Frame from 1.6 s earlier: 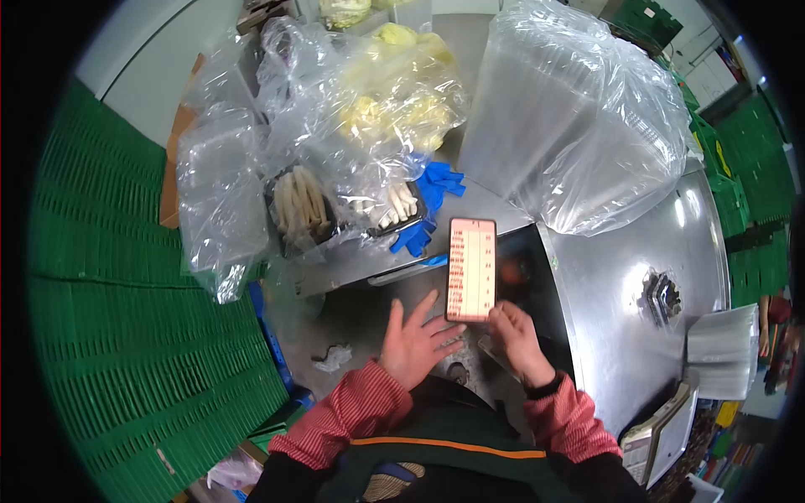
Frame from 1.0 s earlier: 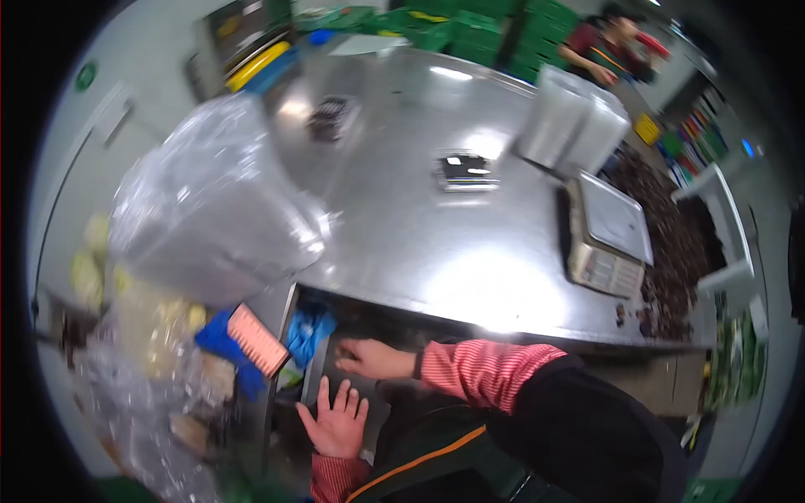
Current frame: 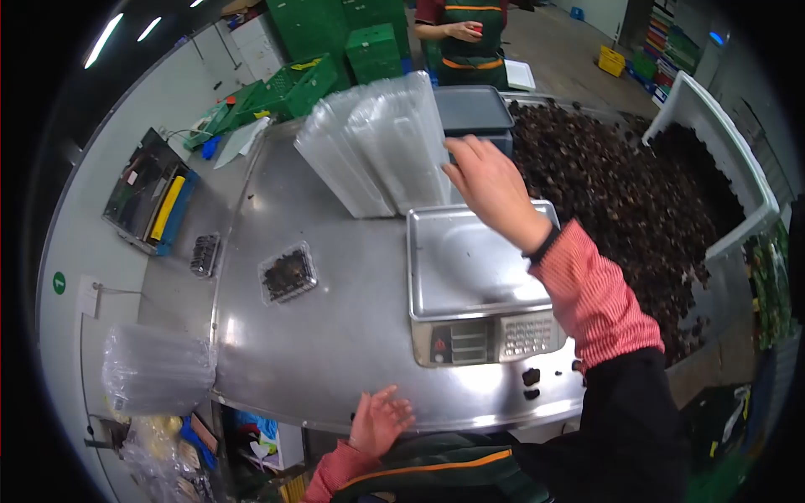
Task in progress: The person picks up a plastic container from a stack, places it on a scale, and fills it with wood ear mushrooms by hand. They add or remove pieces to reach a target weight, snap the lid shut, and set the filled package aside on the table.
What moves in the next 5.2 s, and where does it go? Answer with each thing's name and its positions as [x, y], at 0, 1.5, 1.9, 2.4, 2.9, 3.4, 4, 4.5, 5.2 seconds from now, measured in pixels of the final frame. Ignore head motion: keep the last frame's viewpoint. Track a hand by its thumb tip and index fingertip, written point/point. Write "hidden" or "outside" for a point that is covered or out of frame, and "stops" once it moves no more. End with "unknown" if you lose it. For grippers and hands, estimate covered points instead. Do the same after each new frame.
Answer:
handful of wood ear mushrooms: hidden hidden hidden [618, 301] [616, 298] [538, 247] [516, 257] stops
left hand: [362, 392]/[394, 388] [511, 346]/[527, 348] [595, 328]/[589, 325] [591, 325]/[607, 281] [609, 316]/[614, 284] [537, 273]/[531, 230] [483, 278]/[467, 255] [431, 268]/[418, 271] [410, 238]/[433, 232]
right hand: [447, 170]/[453, 153] [595, 282]/[609, 252] [604, 297]/[611, 274] [629, 322]/[639, 279] [618, 306]/[618, 286] [554, 254]/[548, 223] [589, 258]/[581, 236] [621, 262]/[613, 243] [519, 222]/[525, 217]

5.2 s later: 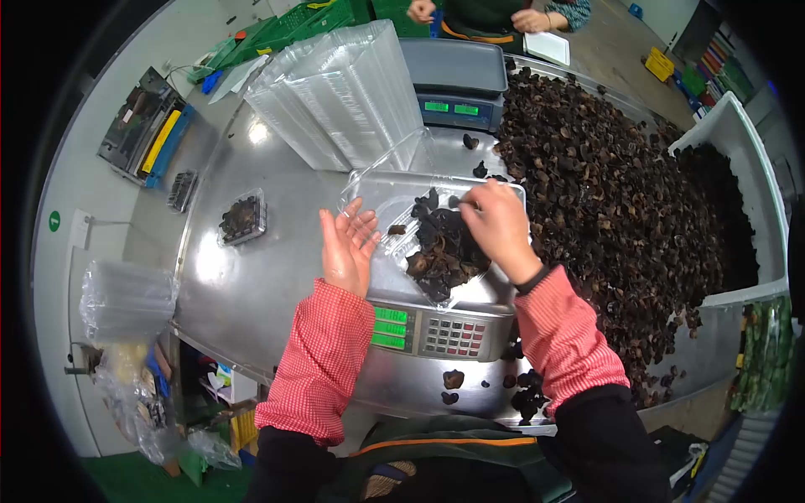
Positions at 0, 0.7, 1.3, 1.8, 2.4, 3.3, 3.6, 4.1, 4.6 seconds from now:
clear plastic clamshell container: [418, 236] [418, 236] [418, 236] [418, 236] [450, 248] [411, 262] [312, 234] [241, 137] [241, 137]
clear plastic clamshell container: hidden hidden hidden hidden hidden hidden hidden [338, 55] [353, 142]
handful of wood ear mushrooms: [443, 249] [443, 249] [443, 249] [443, 249] [443, 249] [404, 262] [307, 232] [241, 137] [241, 137]
left hand: [320, 208]/[360, 202] [330, 229]/[365, 216] [342, 227]/[372, 217] [341, 229]/[373, 220] [422, 275]/[419, 255] [321, 290]/[307, 270] [240, 253]/[258, 244] [275, 269]/[294, 262] [347, 327]/[363, 313]
right hand: [463, 207]/[473, 203] [472, 229]/[468, 226] [468, 240]/[465, 230] [472, 223]/[472, 222] [441, 364]/[443, 359] [439, 245]/[433, 241] [326, 173]/[330, 155] [340, 78]/[343, 71] [382, 221]/[381, 214]

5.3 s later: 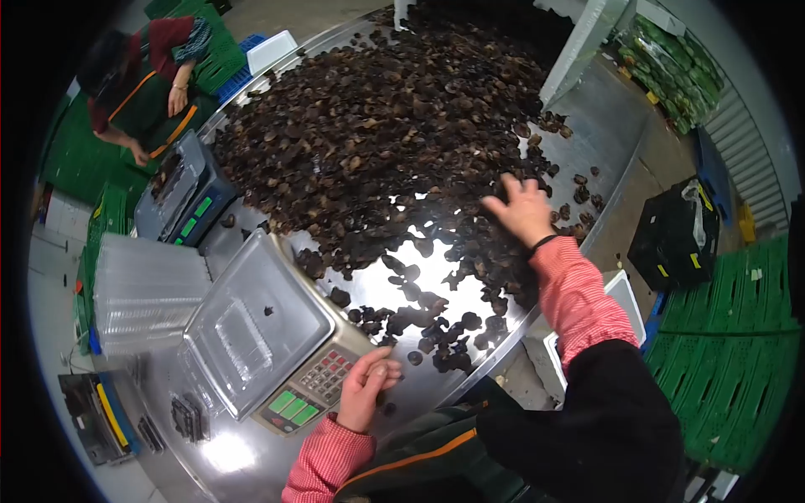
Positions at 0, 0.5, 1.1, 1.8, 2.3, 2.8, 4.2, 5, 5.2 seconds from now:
handful of wood ear mushrooms: hidden hidden [479, 277] [381, 277] [212, 350] [250, 321] [239, 333] stops
left hand: [381, 367]/[387, 350] [417, 320]/[413, 301] [439, 309]/[428, 252] [386, 299]/[360, 261] [236, 369]/[193, 346] [272, 353]/[245, 331] [214, 414]/[212, 403] [209, 394]/[222, 385] [204, 399]/[225, 382]
right hand: [486, 202]/[508, 178] [498, 256]/[514, 216] [515, 298]/[523, 239] [383, 293]/[375, 262] [225, 371]/[193, 325] [356, 275]/[346, 226] [278, 315]/[273, 293] [257, 334]/[249, 319] [284, 298]/[277, 281]

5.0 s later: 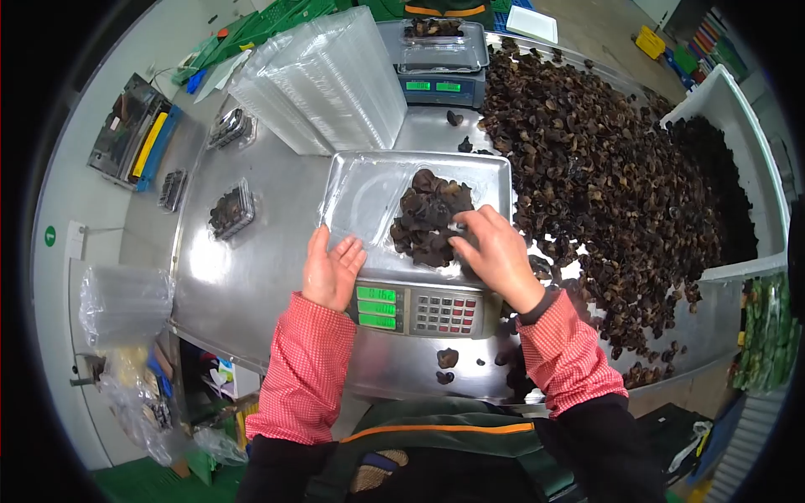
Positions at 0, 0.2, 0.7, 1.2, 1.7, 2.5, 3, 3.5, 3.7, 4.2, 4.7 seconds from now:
clear plastic clamshell container: [402, 214] [402, 214] [431, 214] [432, 197] [336, 231] [204, 168] stops
clear plastic clamshell container: hidden hidden hidden hidden hidden [296, 77] [370, 206] stops
handful of wood ear mushrooms: [430, 218] [430, 218] [430, 218] [429, 196] [326, 231] [204, 168] stops
handful of wood ear mushrooms: hidden hidden hidden hidden hidden hidden hidden hidden hidden [591, 326] [578, 306]
left hand: [320, 227]/[329, 228] [310, 225]/[337, 229] [429, 261]/[427, 244] [395, 248]/[365, 225] [250, 250]/[273, 232] [309, 284]/[337, 271] [481, 363]/[491, 345] [548, 350]/[554, 303] [544, 337]/[561, 290] [538, 351]/[571, 296] [561, 317]/[580, 283]
right hand: [460, 237]/[467, 219] [505, 235]/[513, 219] [499, 186]/[498, 179] [486, 204]/[486, 206] [338, 194]/[344, 200] [316, 117]/[311, 111] [539, 301]/[570, 269] [586, 327]/[608, 304] [622, 297]/[645, 275] [594, 344]/[626, 306] [573, 319]/[587, 292]

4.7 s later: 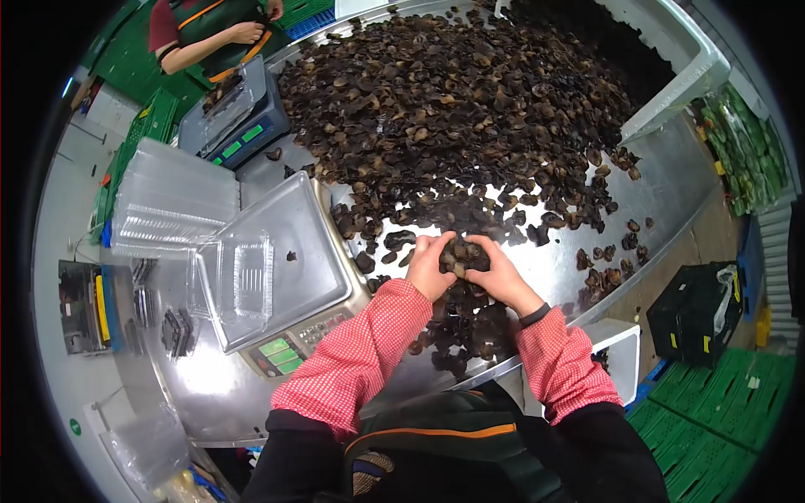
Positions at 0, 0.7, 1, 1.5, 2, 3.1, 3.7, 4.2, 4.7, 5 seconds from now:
clear plastic clamshell container: [234, 278] [234, 278] [234, 278] [234, 278] [234, 278] [264, 249] [219, 309] [210, 298] [220, 308] [169, 302]
handful of wood ear mushrooms: [463, 257] [234, 274] [227, 290] [239, 285] [239, 285] [254, 253] [211, 313] [206, 302] [217, 310] [168, 301]
left hand: [452, 277]/[452, 233] [234, 299]/[209, 262] [226, 310]/[201, 282] [202, 336]/[195, 323] [193, 335]/[199, 328] [242, 316]/[223, 309] [173, 364]/[181, 355] [190, 368]/[190, 367] [169, 368]/[175, 354] [137, 351]/[153, 333]
right hand: [466, 273]/[467, 237] [239, 288]/[220, 247] [230, 290]/[201, 259] [279, 262]/[270, 247] [366, 383]/[362, 375] [278, 235]/[278, 231] [191, 294]/[192, 290] [188, 296]/[188, 291] [182, 301]/[183, 298] [106, 254]/[106, 243]

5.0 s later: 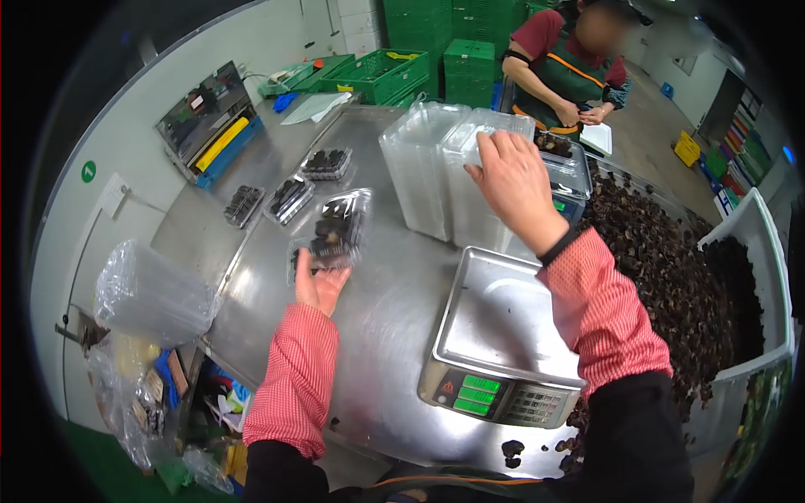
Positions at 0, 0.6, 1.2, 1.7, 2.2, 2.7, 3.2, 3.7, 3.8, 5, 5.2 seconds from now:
clear plastic clamshell container: [335, 229] [328, 195] stops
clear plastic clamshell container: hidden [460, 168] [503, 312] stops
handful of wood ear mushrooms: [336, 228] [327, 193] stops
handful of wood ear mushrooms: hidden hidden hidden hidden hidden [649, 394] [632, 384] [630, 348] [603, 329] [535, 331] [535, 331]
left hand: [302, 245]/[327, 248] [439, 349]/[448, 336] [582, 423]/[582, 411] [617, 421]/[618, 412] [618, 408]/[618, 400] [611, 399]/[624, 362] [618, 395]/[636, 365] [616, 366]/[633, 326] [590, 350]/[605, 306] [512, 332]/[502, 307] [498, 347]/[487, 324]
right hand: [474, 163]/[485, 156] [504, 220]/[512, 216] [650, 374]/[668, 364] [660, 356]/[673, 346] [676, 362]/[689, 348] [648, 414]/[673, 384] [625, 392]/[642, 370] [629, 364]/[640, 332] [603, 347]/[615, 309] [613, 342]/[615, 332] [576, 330]/[583, 301]

